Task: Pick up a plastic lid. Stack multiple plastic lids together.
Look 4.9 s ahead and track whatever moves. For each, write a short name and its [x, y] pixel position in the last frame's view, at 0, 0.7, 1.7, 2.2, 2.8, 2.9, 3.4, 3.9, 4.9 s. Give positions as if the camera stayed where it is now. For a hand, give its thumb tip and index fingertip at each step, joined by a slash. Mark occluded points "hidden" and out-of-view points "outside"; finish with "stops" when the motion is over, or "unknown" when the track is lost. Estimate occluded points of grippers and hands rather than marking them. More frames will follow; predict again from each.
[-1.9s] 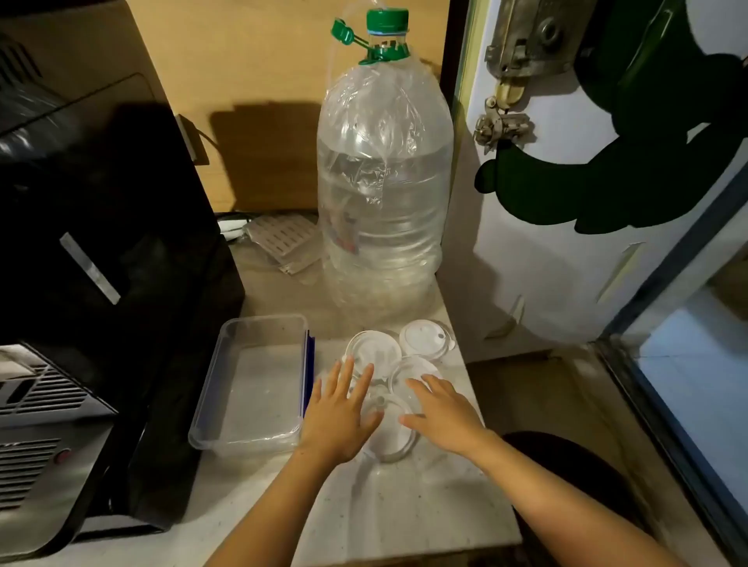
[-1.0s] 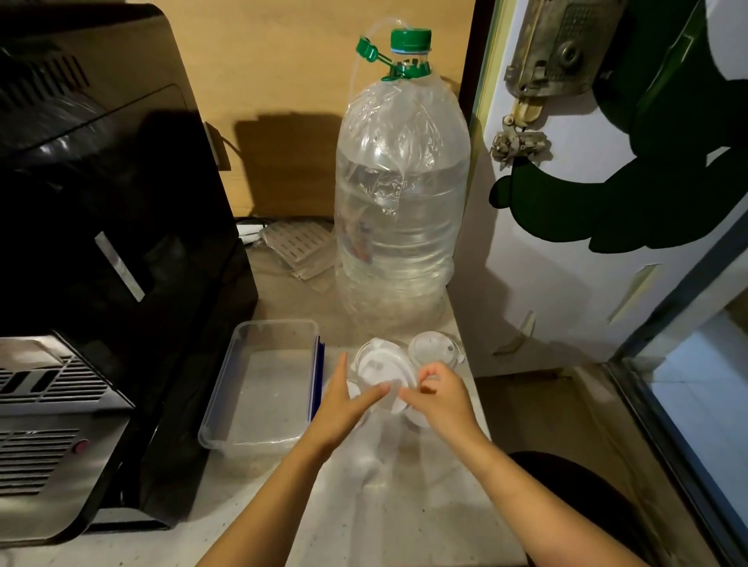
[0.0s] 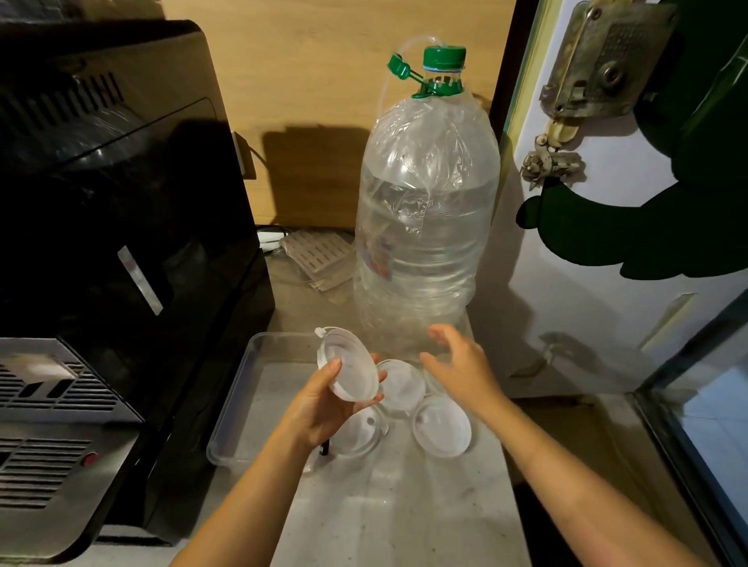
white plastic cup lid: [348, 365] [330, 350] hidden hidden hidden hidden hidden hidden hidden
white plastic cup lid: [442, 426] [430, 421] [358, 340] [339, 351] [326, 361] [317, 365] [290, 380] [299, 375] hidden
white plastic cup lid: [399, 385] [399, 385] [399, 385] [399, 385] [399, 385] [399, 385] [387, 387] [389, 373] [367, 329]
left hand: [347, 368]/[375, 352] [324, 349]/[355, 336] [345, 345]/[379, 330] [342, 359]/[373, 340] [332, 360]/[356, 341] [320, 358]/[344, 342] [294, 374]/[321, 355] [302, 375]/[324, 356] [364, 334]/[386, 317]
right hand: [416, 354]/[421, 329] [412, 449]/[420, 389] [336, 361]/[345, 284] [313, 376]/[328, 296] [339, 356]/[345, 292] [365, 355]/[368, 294] [400, 419]/[379, 351] [399, 402]/[381, 348] [351, 361]/[345, 286]

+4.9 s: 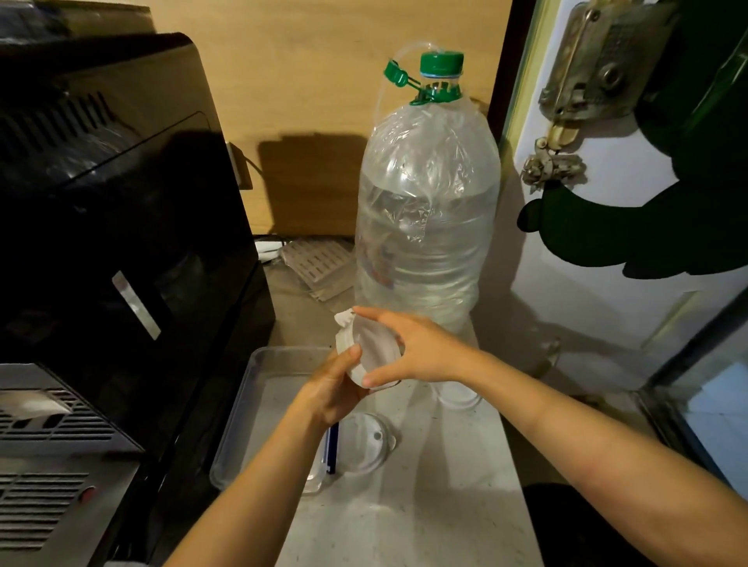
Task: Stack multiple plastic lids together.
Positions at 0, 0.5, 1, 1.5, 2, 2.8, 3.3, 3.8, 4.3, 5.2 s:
white plastic cup lid: [374, 350] [331, 352] [298, 373] [320, 365] [340, 349] hidden hidden hidden hidden hidden
white plastic cup lid: [359, 442] [359, 442] [349, 442] [369, 423] [397, 299] [358, 333] [354, 351] [347, 358] [335, 355] [343, 346]
white plastic cup lid: [457, 392] [457, 392] [457, 392] [457, 392] [457, 392] [457, 392] [457, 392] [457, 392] [447, 385] [417, 339]
left hand: [370, 354]/[391, 332] [340, 357]/[348, 326] [310, 374]/[319, 344] [331, 367]/[338, 341] [341, 344]/[350, 328] [344, 335]/[373, 314] [360, 354]/[376, 329] [350, 370]/[362, 340] [338, 366]/[348, 340] [346, 353]/[352, 328]
right hand: [357, 379]/[348, 301] [351, 391]/[351, 307] [347, 481]/[347, 413] [374, 448]/[358, 390] [381, 325]/[381, 266] [350, 363]/[369, 294] [360, 384]/[354, 312] [408, 373]/[405, 314] [457, 412]/[435, 365] [415, 364]/[403, 316]

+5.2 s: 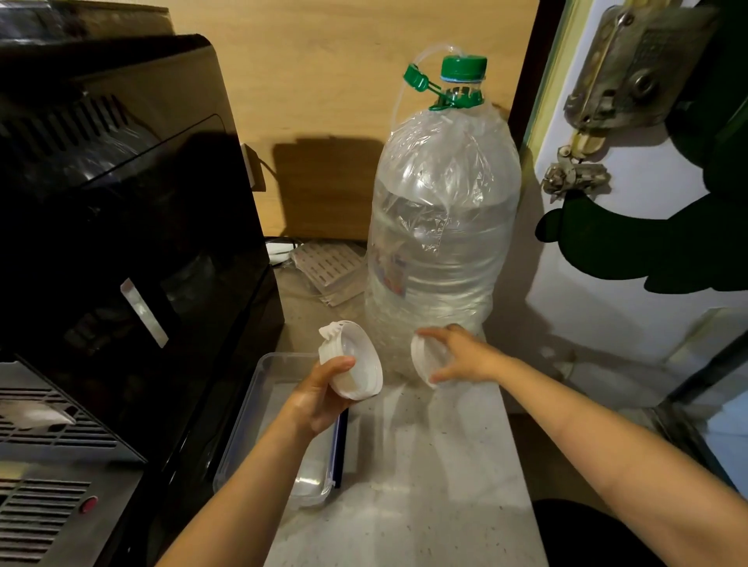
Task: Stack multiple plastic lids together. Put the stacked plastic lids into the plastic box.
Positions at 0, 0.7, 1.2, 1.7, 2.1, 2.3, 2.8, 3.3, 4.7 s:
white plastic cup lid: [353, 360] [382, 359] [375, 363] hidden hidden hidden hidden hidden hidden
white plastic cup lid: [430, 357] [384, 273] [389, 301] [387, 339] [389, 349] [391, 347] [373, 358] [311, 377] [293, 430]
left hand: [356, 368]/[362, 339] [386, 358]/[398, 338] [372, 356]/[384, 330] [365, 348]/[381, 330] [374, 355]/[387, 332] [376, 361]/[391, 334] [365, 364]/[378, 341] [324, 372]/[333, 352] [320, 441]/[284, 387]
right hand: [426, 378]/[414, 327] [377, 292]/[401, 232] [379, 330]/[414, 282] [372, 387]/[397, 309] [367, 358]/[387, 312] [364, 359]/[379, 313] [341, 383]/[354, 316] [305, 395]/[306, 336] [295, 418]/[312, 411]

